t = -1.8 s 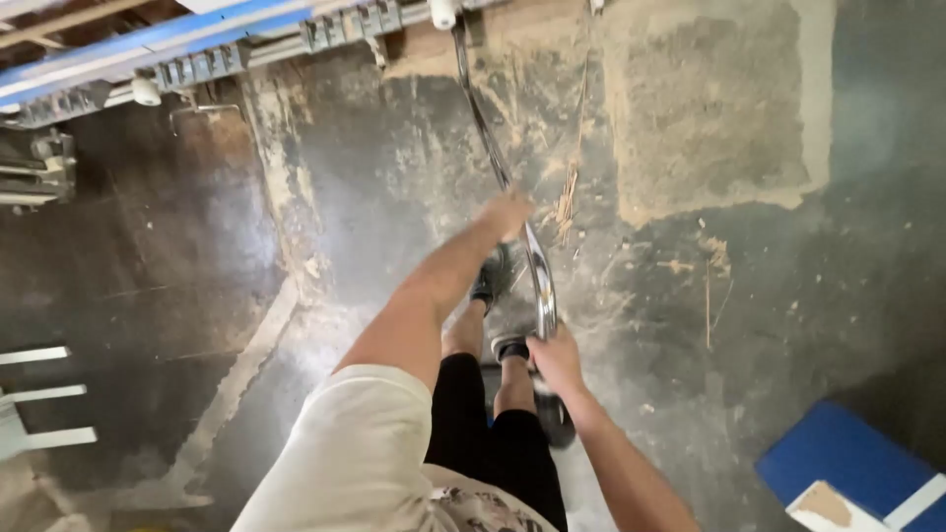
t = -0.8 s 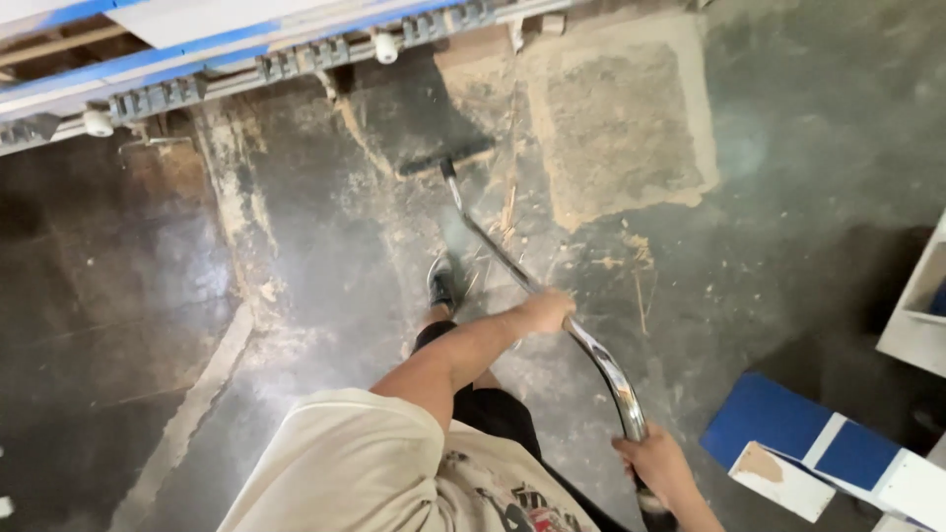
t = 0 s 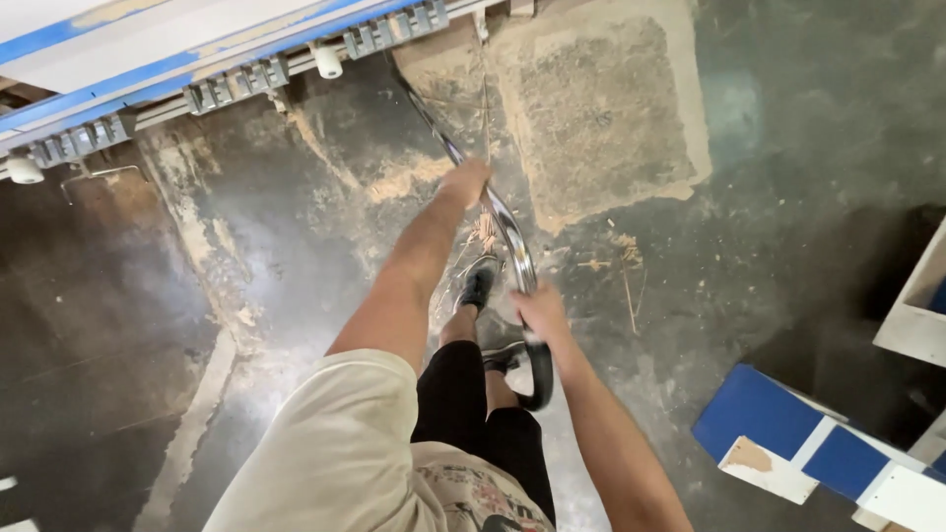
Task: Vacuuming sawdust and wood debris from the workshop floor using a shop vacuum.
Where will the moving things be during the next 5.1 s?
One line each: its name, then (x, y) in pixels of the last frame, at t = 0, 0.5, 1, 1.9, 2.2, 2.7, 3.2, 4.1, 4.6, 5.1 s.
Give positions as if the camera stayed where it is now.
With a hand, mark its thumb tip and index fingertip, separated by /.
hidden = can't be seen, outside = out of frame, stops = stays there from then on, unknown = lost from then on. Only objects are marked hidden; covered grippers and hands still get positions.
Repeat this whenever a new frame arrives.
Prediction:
chrome vacuum wand with black floor nozzle: (470, 174) (497, 186) (513, 235) (573, 363) (481, 275) (463, 255) (474, 257) (689, 281) (626, 235) (666, 263)
black vacuum hose: (538, 392) (563, 416) (591, 476) (605, 477) (611, 478) (616, 463) (662, 424) (892, 482) (833, 452) (807, 471)
left hand: (493, 180)/(490, 177) (521, 221)/(523, 204) (534, 264)/(539, 256) (605, 392)/(622, 392) (499, 305)/(515, 295) (497, 279)/(499, 274) (529, 270)/(531, 242) (739, 303)/(741, 288) (646, 252)/(650, 244) (684, 280)/(685, 280)
right hand: (509, 294)/(515, 309) (541, 324)/(544, 330) (569, 387)/(566, 393) outside (582, 409)/(595, 412) (577, 375)/(592, 382) (636, 335)/(659, 336) outside (809, 351)/(809, 353) (801, 401)/(812, 399)

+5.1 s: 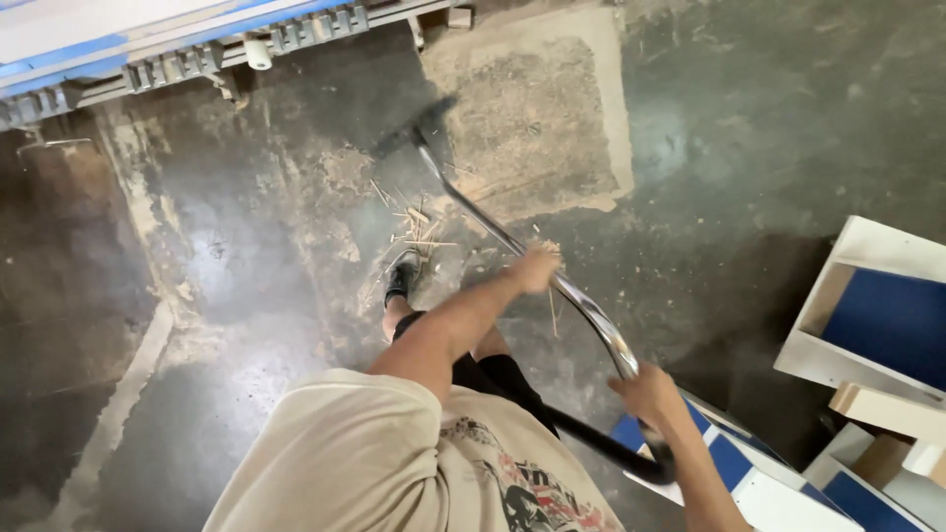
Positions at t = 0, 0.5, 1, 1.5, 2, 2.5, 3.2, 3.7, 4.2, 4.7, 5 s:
chrome vacuum wand with black floor nozzle: (525, 254) (579, 241) (556, 114) (537, 150) (552, 254) (588, 183) (591, 121) (597, 106) (607, 242) (592, 356) (587, 349)
black vacuum hose: (606, 448) (644, 510) (529, 330) (553, 370) (552, 460) (579, 423) (572, 338) (575, 316) (569, 442) (540, 525) (543, 531)
small white wood block: (460, 18) (460, 18) (460, 18) (460, 18) (470, 115) (482, 168) stops
left hand: (550, 273)/(552, 275) (602, 277)/(600, 279) (555, 151)/(559, 152) (546, 189)/(545, 190) (556, 289)/(575, 296) (600, 224)/(607, 220) (596, 152)/(592, 152) (599, 132)/(593, 134) (610, 286)/(619, 284) (592, 404)/(601, 406) (580, 396)/(588, 399)
right hand: (609, 383)/(627, 385) (631, 417)/(648, 415) (537, 241)/(542, 244) (553, 288)/(555, 295) (586, 421)/(587, 430) (614, 335)/(619, 341) (604, 243)/(599, 244) (604, 217)/(603, 219) (615, 381)/(615, 398) (581, 529)/outside (572, 520)/(583, 524)

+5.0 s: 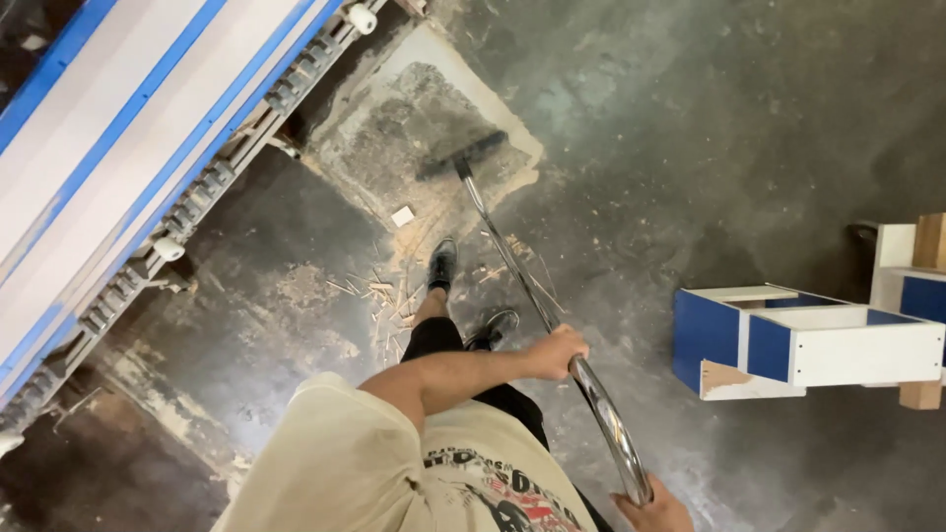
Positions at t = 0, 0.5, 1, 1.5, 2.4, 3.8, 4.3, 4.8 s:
chrome vacuum wand with black floor nozzle: (548, 322) (435, 197) (466, 249) (429, 204) (431, 314) (238, 488) outside outside
black vacuum hose: (594, 514) (525, 369) (540, 390) (558, 416) (565, 497) outside outside outside
left hand: (572, 366)/(577, 366) (460, 225)/(468, 219) (489, 281)/(497, 272) (467, 232)/(472, 221) (457, 334)/(468, 323) (264, 504)/(273, 503) outside outside
right hand: (613, 489)/(631, 485) (504, 316)/(510, 307) (530, 392)/(543, 372) (498, 329)/(515, 323) (510, 445)/(515, 421) outside outside outside

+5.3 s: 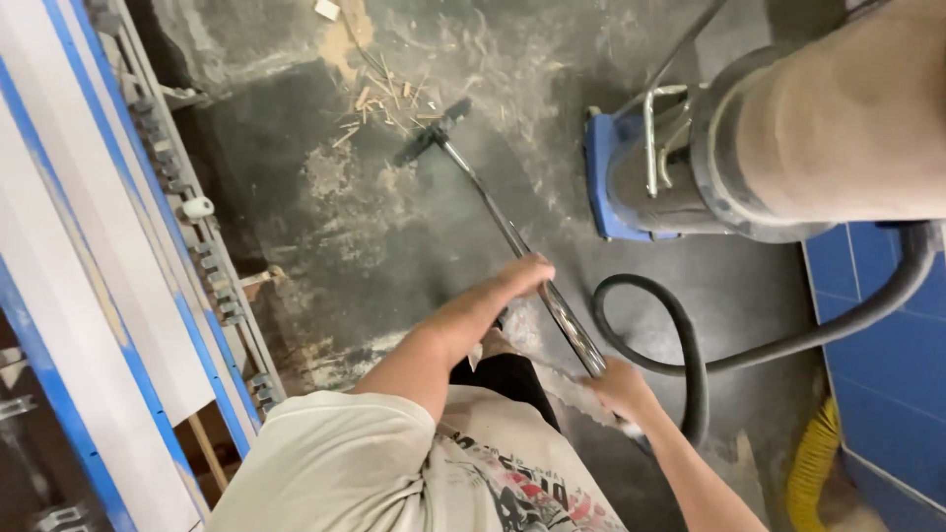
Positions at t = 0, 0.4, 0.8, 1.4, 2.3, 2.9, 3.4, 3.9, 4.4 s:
chrome vacuum wand with black floor nozzle: (525, 259) (424, 142) (322, 2) (386, 167) (349, 216) outside (285, 42) (431, 290) (591, 381)
black vacuum hose: (650, 288) (579, 294) (492, 163) (466, 146) (454, 318) outside (385, 70) (534, 345) (638, 409)
small white wood block: (327, 9) (327, 9) outside hidden hidden outside outside stops
left hand: (549, 276)/(545, 285) (447, 166)/(454, 162) (336, 44)/(348, 15) (437, 195)/(437, 190) (385, 232)/(387, 238) outside (345, 83)/(346, 83) (453, 318)/(447, 312) (608, 433)/(603, 424)
right hand: (578, 383)/(592, 381) (448, 238)/(472, 239) (345, 88)/(360, 100) (403, 287)/(415, 287) (353, 318)/(377, 317) outside (289, 172)/(303, 173) (425, 495)/(445, 490) outside

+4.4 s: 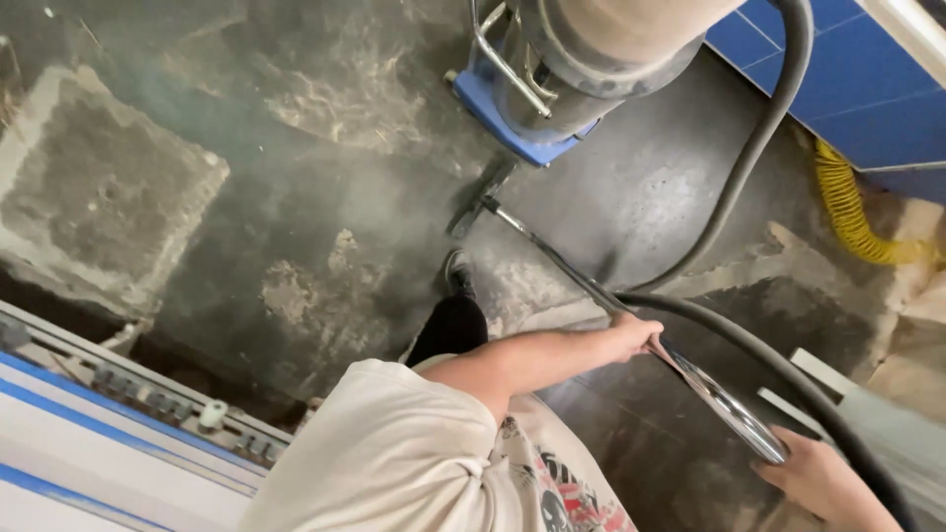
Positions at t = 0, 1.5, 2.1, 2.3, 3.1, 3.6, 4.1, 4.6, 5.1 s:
chrome vacuum wand with black floor nozzle: (613, 307) outside outside outside (452, 228) (641, 294) (538, 179) (374, 53) outside
black vacuum hose: (665, 303) (362, 60) outside outside (547, 217) (700, 280) (651, 186) (577, 153) (322, 40)
left hand: (658, 336)/(650, 331) (195, 11)/(203, 36) outside outside (476, 260)/(479, 260) (648, 323)/(645, 316) (555, 210)/(564, 208) (415, 89)/(417, 88) outside
right hand: (759, 468)/(766, 466) (255, 40)/(260, 42) outside outside (538, 365)/(558, 359) (772, 423)/(784, 435) (650, 278)/(659, 262) (479, 140)/(491, 135) outside

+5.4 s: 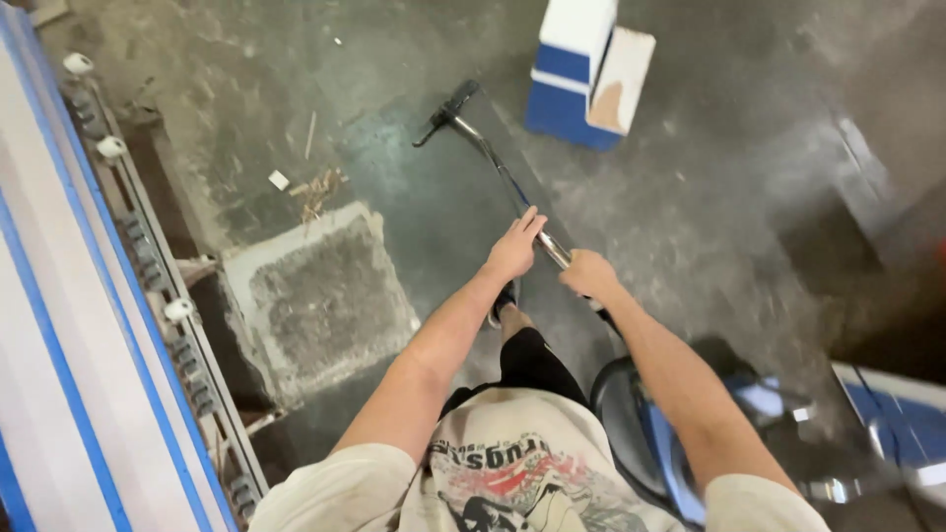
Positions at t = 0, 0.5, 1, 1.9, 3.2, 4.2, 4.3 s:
chrome vacuum wand with black floor nozzle: (520, 199) (462, 97) (451, 213) (374, 289) (180, 132) (190, 283) (176, 242)
black vacuum hose: (603, 387) (573, 268) (536, 370) (455, 397) (311, 282) (269, 445) (246, 396)
left hand: (526, 248)/(544, 221) (471, 156)/(488, 117) (486, 261)/(491, 262) (392, 338)/(404, 332) (203, 168)/(216, 164) (217, 321)/(215, 320) (209, 283)/(214, 280)
right hand: (564, 281)/(570, 278) (503, 174)/(509, 171) (506, 317)/(513, 323) (411, 443)/(416, 430) (162, 223)/(185, 227) (152, 400)/(183, 404) (125, 341)/(156, 346)

